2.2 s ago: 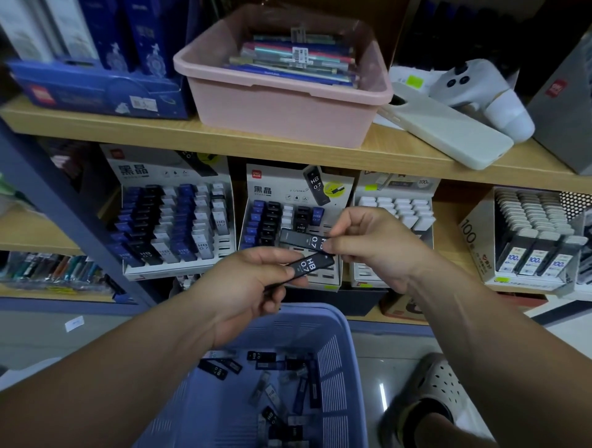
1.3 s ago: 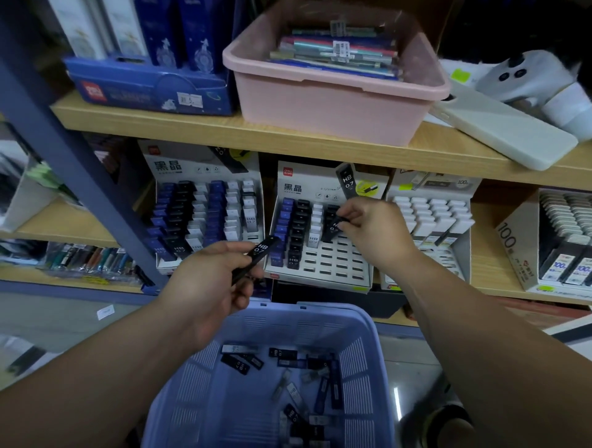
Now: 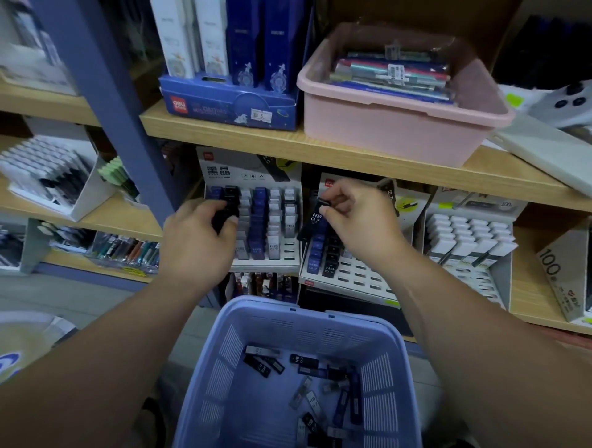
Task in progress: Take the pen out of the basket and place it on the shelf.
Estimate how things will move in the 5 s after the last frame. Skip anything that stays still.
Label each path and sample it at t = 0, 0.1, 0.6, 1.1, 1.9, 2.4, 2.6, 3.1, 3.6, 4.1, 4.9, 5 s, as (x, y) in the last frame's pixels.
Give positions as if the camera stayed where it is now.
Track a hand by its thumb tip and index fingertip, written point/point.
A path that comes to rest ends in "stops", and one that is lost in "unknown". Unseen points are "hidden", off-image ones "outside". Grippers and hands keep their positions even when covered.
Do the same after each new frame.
black pencil lead case: (313, 222) (303, 221) (291, 227) (293, 232) stops
bunch of pencil lead cases: (263, 360) (263, 360) (263, 360) (263, 360) (263, 360) (273, 364) (272, 366) (279, 373) (311, 391) (322, 414) (329, 429) (329, 435)
left hand: (231, 217)/(221, 205) (228, 225)/(214, 214) (219, 229)/(209, 208) (221, 228)/(210, 207) (264, 374)/(266, 354) (255, 367)/(271, 345) (257, 368)/(267, 354) (281, 388)/(272, 380) (315, 400)/(309, 402) (315, 429)/(310, 425) (329, 445)/(323, 438) outside/(324, 445)
right hand: (323, 207)/(321, 201) (312, 209)/(310, 204) (296, 217)/(290, 212) (302, 226)/(292, 217) (387, 399)/(394, 377) (385, 393)/(388, 372) stops

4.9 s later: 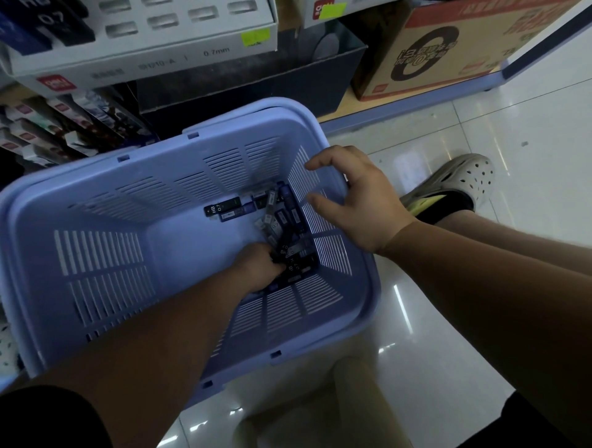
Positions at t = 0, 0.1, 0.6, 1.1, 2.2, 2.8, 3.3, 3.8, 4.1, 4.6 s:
bunch of pencil lead cases: (279, 253) (281, 258) (287, 266) (291, 269) (281, 270) (269, 269) (152, 251) (138, 272) (141, 265) (139, 266)
black pencil lead case: hidden hidden hidden hidden hidden hidden (217, 311) (239, 301) (238, 305) (219, 214)
left hand: (284, 265)/(277, 263) (289, 269)/(280, 268) (290, 276)/(282, 276) (301, 278)/(291, 281) (288, 296)/(290, 287) (282, 296)/(275, 284) (175, 250)/(172, 239) (153, 259)/(147, 256) stops
right hand: (310, 195)/(310, 166) (309, 196)/(310, 167) (308, 196)/(308, 166) (309, 195)/(309, 166) (314, 192)/(309, 166) (315, 188)/(309, 165) (251, 224)/(245, 201) (240, 300)/(248, 293) (235, 306)/(256, 298) (230, 217)/(229, 212)

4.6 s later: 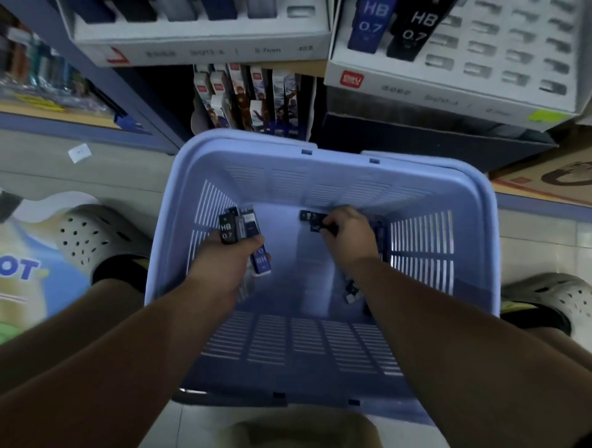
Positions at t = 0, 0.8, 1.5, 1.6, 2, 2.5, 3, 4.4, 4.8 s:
bunch of pencil lead cases: (243, 240) (252, 246) (309, 245) (328, 238) (550, 348) hidden (380, 3) (393, 48) (375, 25)
black pencil lead case: (324, 226) (316, 244) (371, 237) (411, 235) hidden hidden hidden outside outside
black pencil lead case: hidden hidden hidden hidden hidden hidden (467, 46) (458, 71) (441, 52)
blue pencil lead case: hidden hidden hidden hidden hidden hidden (388, 75) (409, 94) (388, 74)
left hand: (261, 238)/(254, 232) (269, 245)/(265, 240) (337, 245)/(336, 231) (360, 237)/(361, 220) unknown
right hand: (326, 231)/(326, 226) (316, 255)/(327, 252) (354, 240)/(355, 245) (385, 231)/(377, 240) unknown

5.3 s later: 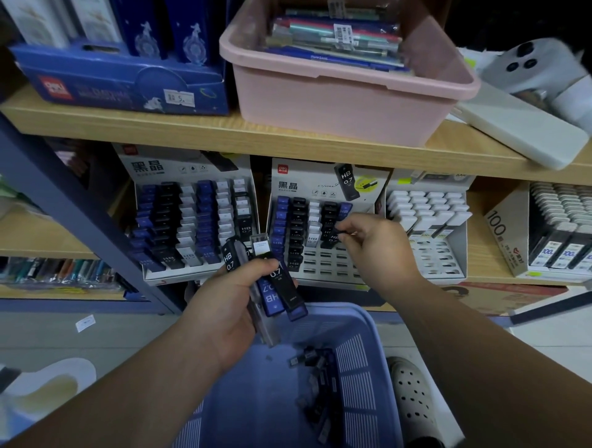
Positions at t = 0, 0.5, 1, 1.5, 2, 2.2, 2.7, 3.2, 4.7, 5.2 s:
bunch of pencil lead cases: (263, 282) (269, 284) (283, 288) (271, 284) (263, 283) (263, 283) (284, 284) (273, 274) (274, 277) (277, 270)
black pencil lead case: (286, 286) (293, 289) (318, 289) (350, 233) (331, 245) (329, 245) hidden hidden (330, 246) (330, 246)
blue pencil lead case: hidden hidden (311, 304) (297, 292) (290, 291) (291, 290) (325, 285) (323, 260) (355, 208) (349, 216)
blue pencil lead case: (270, 294) (276, 297) (292, 304) (278, 299) (272, 297) (272, 298) (300, 299) (292, 283) (286, 282) (289, 279)
left hand: (279, 266)/(283, 264) (291, 268)/(289, 261) (309, 289)/(308, 272) (292, 279)/(284, 269) (285, 278)/(280, 266) (288, 277)/(282, 264) (315, 279)/(310, 263) (299, 262)/(297, 253) (296, 260)/(300, 254) (297, 257)/(303, 250)
right hand: (343, 234)/(336, 226) (313, 238)/(317, 231) (313, 282)/(312, 262) (357, 229)/(364, 223) (340, 244)/(335, 238) (337, 243)/(333, 232) (321, 254)/(323, 258) (342, 270)/(352, 262) (369, 205)/(365, 201) (364, 213)/(351, 205)

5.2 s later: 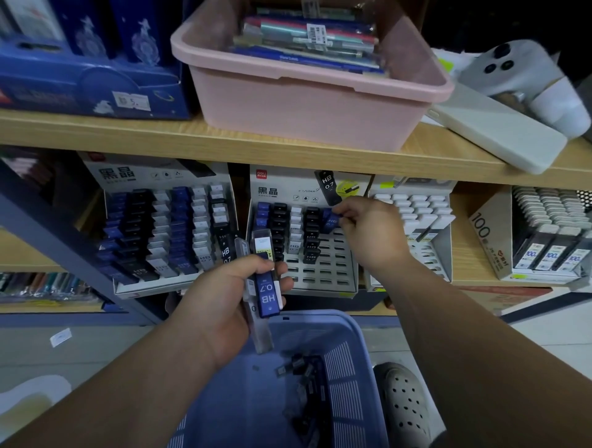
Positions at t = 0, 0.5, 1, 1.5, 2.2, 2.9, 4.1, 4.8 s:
bunch of pencil lead cases: (253, 282) (262, 282) (256, 275) (262, 281) (260, 277) (253, 276) (363, 337) (346, 308)
blue pencil lead case: (266, 290) (287, 291) (285, 274) (342, 221) (340, 227) (328, 230) stops
white pencil lead case: (263, 249) (275, 255) (264, 262) (274, 270) (275, 265) (267, 265) (449, 354) (443, 231)
gray pencil lead case: hidden hidden hidden (274, 323) (264, 321) (258, 323) (368, 407) (359, 360)
left hand: (275, 267)/(281, 259) (293, 271)/(296, 264) (293, 258)/(282, 253) (280, 264)/(286, 258) (277, 263)/(283, 251) (270, 263)/(278, 249) (400, 324)/(391, 317) (370, 272)/(375, 275)
right hand: (347, 218)/(334, 210) (310, 225)/(316, 237) (293, 294)/(295, 275) (360, 231)/(355, 228) (352, 223)/(355, 217) (340, 223)/(333, 221) (428, 359)/(399, 296) (456, 223)/(457, 212)

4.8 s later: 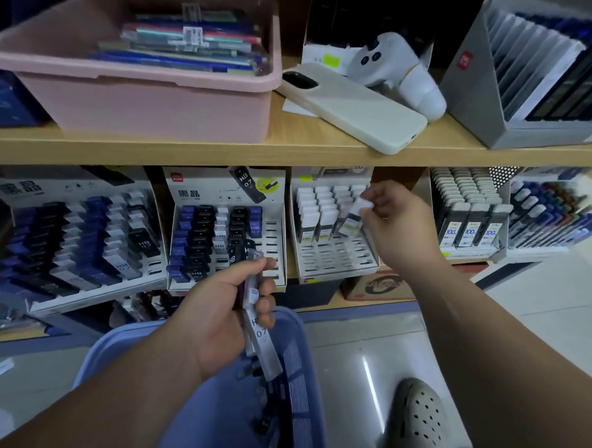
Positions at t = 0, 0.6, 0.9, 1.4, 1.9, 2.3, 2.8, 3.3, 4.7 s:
bunch of pencil lead cases: (253, 300) (245, 303) (245, 306) (246, 298) (212, 257) (168, 287) (152, 300) (136, 292) (131, 296)
white pencil lead case: (354, 217) (345, 222) stops
gray pencil lead case: (264, 349) (255, 348) (255, 350) (255, 349) (245, 315) (246, 315) (221, 278) (227, 240) (216, 248)
left hand: (273, 262)/(283, 265) (263, 274)/(263, 278) (261, 276)/(267, 277) (268, 268)/(280, 271) (231, 234)/(241, 243) (181, 258)/(193, 258) (170, 276)/(184, 273) (149, 270)/(168, 265) (145, 274)/(165, 270)
right hand: (367, 208)/(363, 198) (358, 216)/(351, 207) (357, 222)/(347, 213) (358, 227)/(346, 205) (252, 302)/(261, 299) (248, 324)/(233, 294) (215, 289)/(207, 237) (229, 229)/(228, 218) (221, 249)/(216, 245)

